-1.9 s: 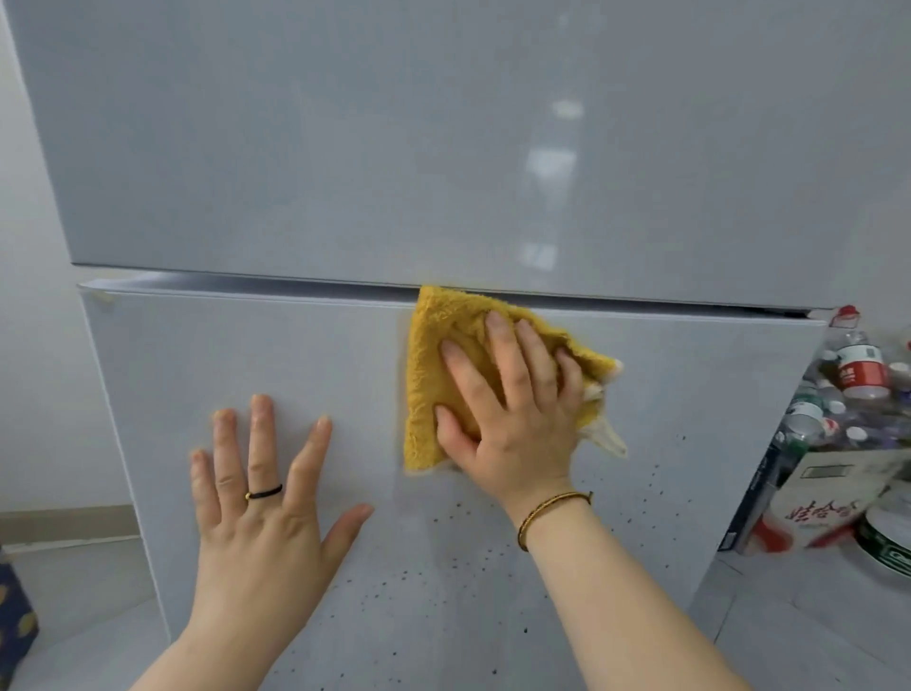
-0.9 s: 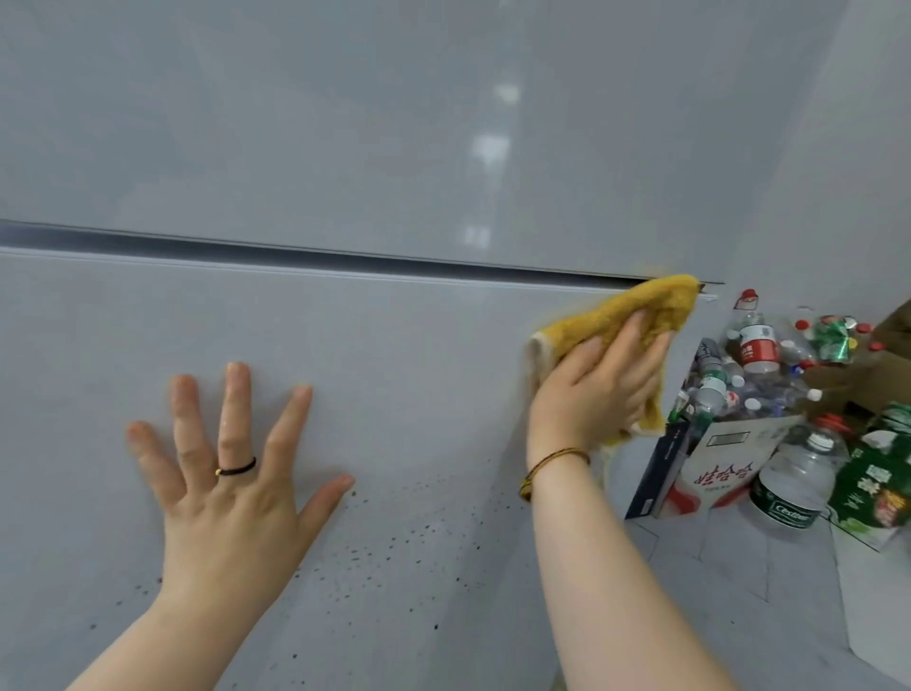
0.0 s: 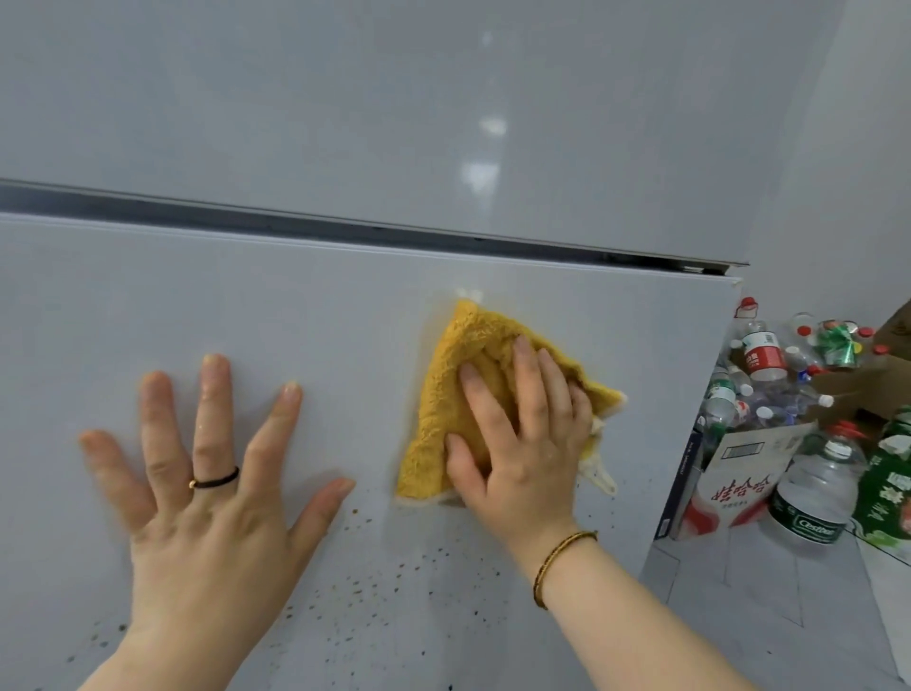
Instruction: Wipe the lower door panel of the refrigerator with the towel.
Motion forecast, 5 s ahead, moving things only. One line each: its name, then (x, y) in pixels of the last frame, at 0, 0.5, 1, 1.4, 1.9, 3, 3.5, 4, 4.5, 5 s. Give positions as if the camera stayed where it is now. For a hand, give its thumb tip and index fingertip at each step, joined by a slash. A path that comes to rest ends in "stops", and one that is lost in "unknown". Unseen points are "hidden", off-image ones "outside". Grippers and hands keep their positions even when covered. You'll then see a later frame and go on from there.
yellow towel: (495, 399) (521, 337) (624, 400) (601, 415) (395, 506) (228, 635) (56, 531) (36, 539) (93, 571) outside
left hand: (351, 461)/(293, 378) (341, 467)/(281, 384) (257, 523)/(239, 429) (151, 597)/(122, 481) (111, 632)/(79, 506) outside outside outside outside outside
right hand: (448, 412)/(456, 356) (473, 339)/(502, 283) (609, 384)/(647, 360) (575, 408)/(614, 359) (344, 530)/(345, 464) (196, 663)/(160, 617) (15, 576)/outside outside (41, 606)/outside outside

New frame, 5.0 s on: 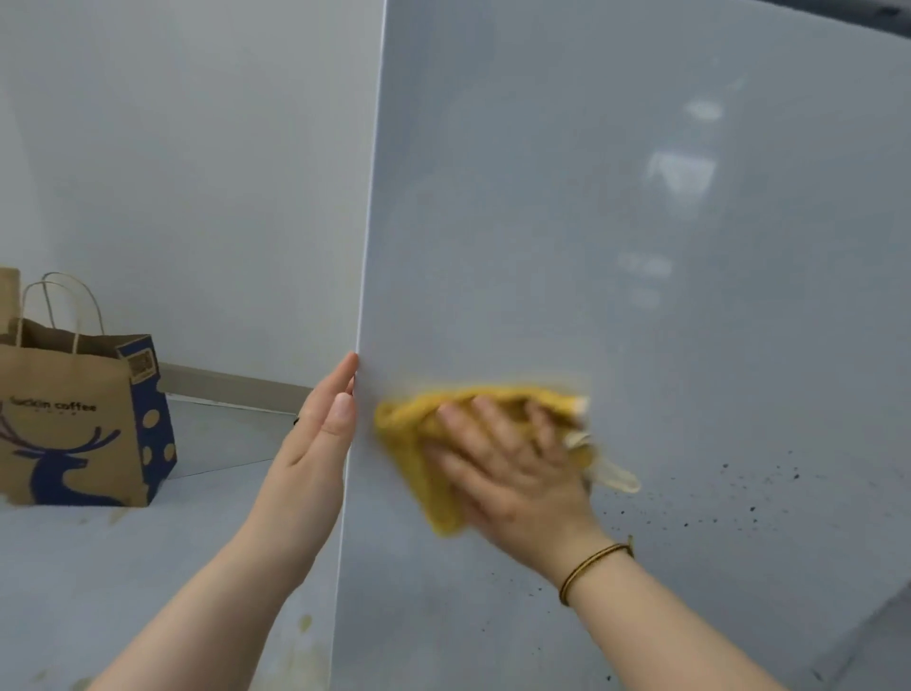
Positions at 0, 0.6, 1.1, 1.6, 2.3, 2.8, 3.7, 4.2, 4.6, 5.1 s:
yellow towel: (477, 445) (512, 485) (575, 583) (630, 555) (688, 534) (782, 497) (820, 538) outside (896, 509) outside
left hand: (365, 373)/(360, 345) (457, 524)/(443, 436) (465, 526)/(441, 432) (543, 549)/(523, 475) (552, 570)/(552, 490) (526, 583)/(547, 493) (616, 584)/(589, 499) (634, 571)/(635, 492) (645, 575)/(641, 492) (637, 568)/(637, 492)
right hand: (457, 459)/(432, 423) (495, 494)/(469, 465) (541, 601)/(539, 551) (591, 556)/(649, 526) (663, 529)/(708, 503) (765, 489)/(816, 473) (817, 531)/(874, 522) outside (882, 496)/outside outside

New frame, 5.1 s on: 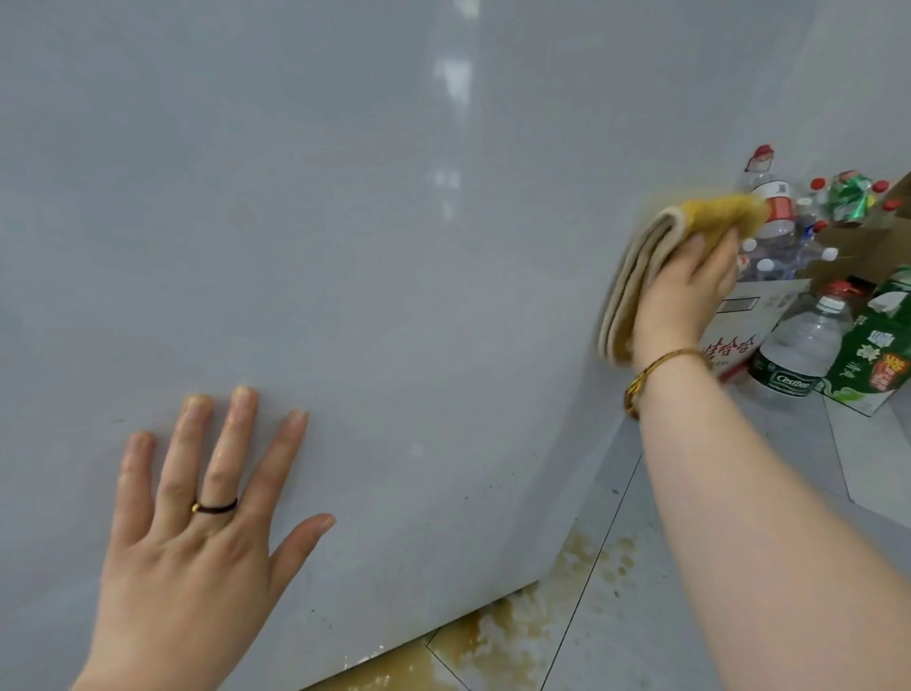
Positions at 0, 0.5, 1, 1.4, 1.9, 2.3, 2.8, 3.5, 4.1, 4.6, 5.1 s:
yellow towel: (676, 256) (570, 297) (537, 472) (521, 408) (446, 430) (323, 463) (282, 283) (37, 321) outside (7, 475) (139, 669)
left hand: (333, 491)/(298, 394) (334, 491)/(299, 396) (329, 495)/(297, 396) (324, 492)/(294, 398) (282, 514)/(293, 416) (12, 569)/outside outside outside outside outside outside
right hand: (699, 235)/(737, 220) (540, 292)/(585, 247) (564, 461)/(588, 459) (498, 404)/(531, 358) (402, 446)/(421, 398) (260, 492)/(250, 434) (249, 304)/(260, 217) outside outside outside outside

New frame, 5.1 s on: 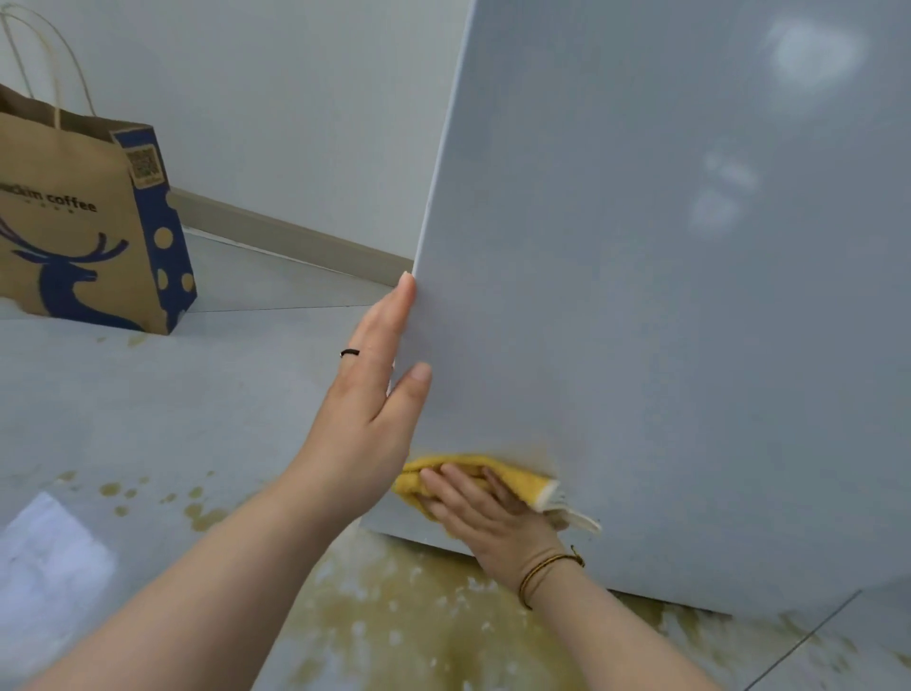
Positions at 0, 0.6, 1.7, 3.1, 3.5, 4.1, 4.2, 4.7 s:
yellow towel: (477, 487) (500, 490) (643, 494) (800, 544) (717, 581) (725, 599) (772, 596) (875, 558)
left hand: (431, 347)/(423, 276) (436, 427)/(445, 330) (475, 464)/(527, 388) (622, 499)/(667, 444) (650, 512)/(722, 468) (642, 520)/(701, 475) (644, 523)/(704, 476) (653, 527)/(722, 472)
right hand: (466, 505)/(419, 474) (478, 498)/(439, 466) (626, 485)/(691, 492) (834, 554)/(864, 567) (768, 580)/(769, 595) (797, 594)/(754, 596) (824, 586)/(827, 602) outside

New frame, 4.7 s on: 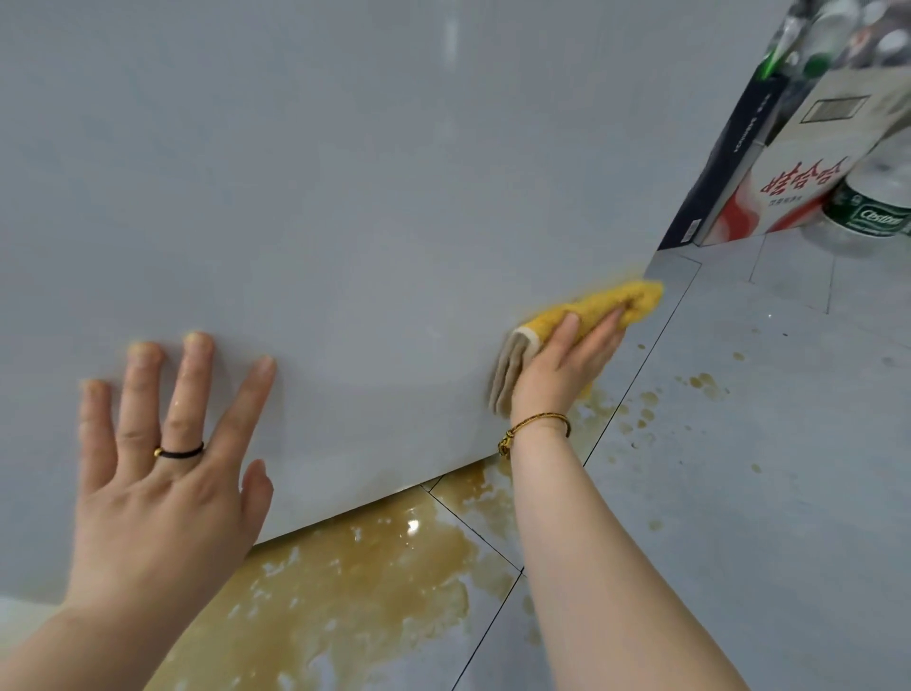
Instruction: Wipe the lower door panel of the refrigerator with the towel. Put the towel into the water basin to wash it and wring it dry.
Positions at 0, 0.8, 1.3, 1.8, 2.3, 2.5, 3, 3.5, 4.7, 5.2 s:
yellow towel: (569, 331) (499, 310) (266, 288) outside (115, 539) (213, 531) outside hidden hidden hidden
left hand: (262, 451)/(280, 349) outside outside outside outside outside outside unknown
right hand: (577, 306)/(618, 307) (459, 310)/(531, 280) (192, 335)/(198, 234) outside (60, 569)/(84, 547) (185, 595)/(171, 600) outside unknown

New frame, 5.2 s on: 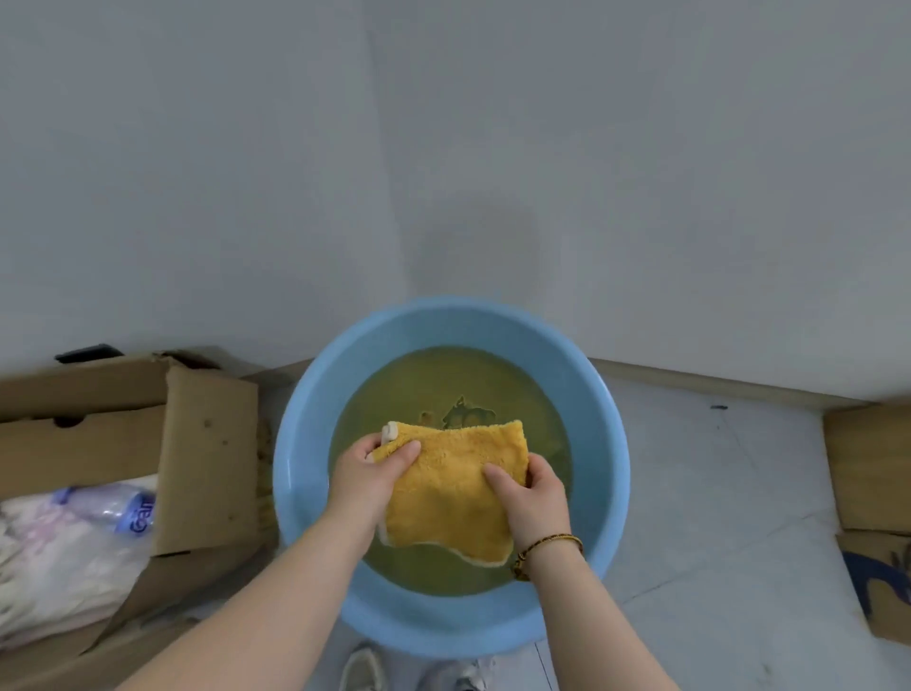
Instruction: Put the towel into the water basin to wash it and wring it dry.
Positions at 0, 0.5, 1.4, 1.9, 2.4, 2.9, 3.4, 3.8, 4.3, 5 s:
yellow towel: (451, 484) (438, 475) (443, 423) (419, 479) (416, 477) (430, 407) (436, 440) (447, 473) (454, 449) (428, 432)
left hand: (414, 432)/(396, 425) (416, 415)/(390, 416) (424, 382)/(443, 413) (410, 440)/(406, 443) (404, 444)/(399, 446) (409, 359)/(428, 369) (451, 395)/(466, 422) (465, 497)/(461, 459) (453, 469)/(449, 410) (430, 407)/(434, 387)
right hand: (482, 460)/(494, 458) (456, 432)/(475, 434) (449, 397)/(437, 425) (449, 444)/(449, 453) (448, 458)/(438, 459) (411, 441)/(475, 393) (456, 425)/(462, 418) (468, 461)/(450, 412) (467, 457)/(474, 444) (414, 447)/(417, 436)

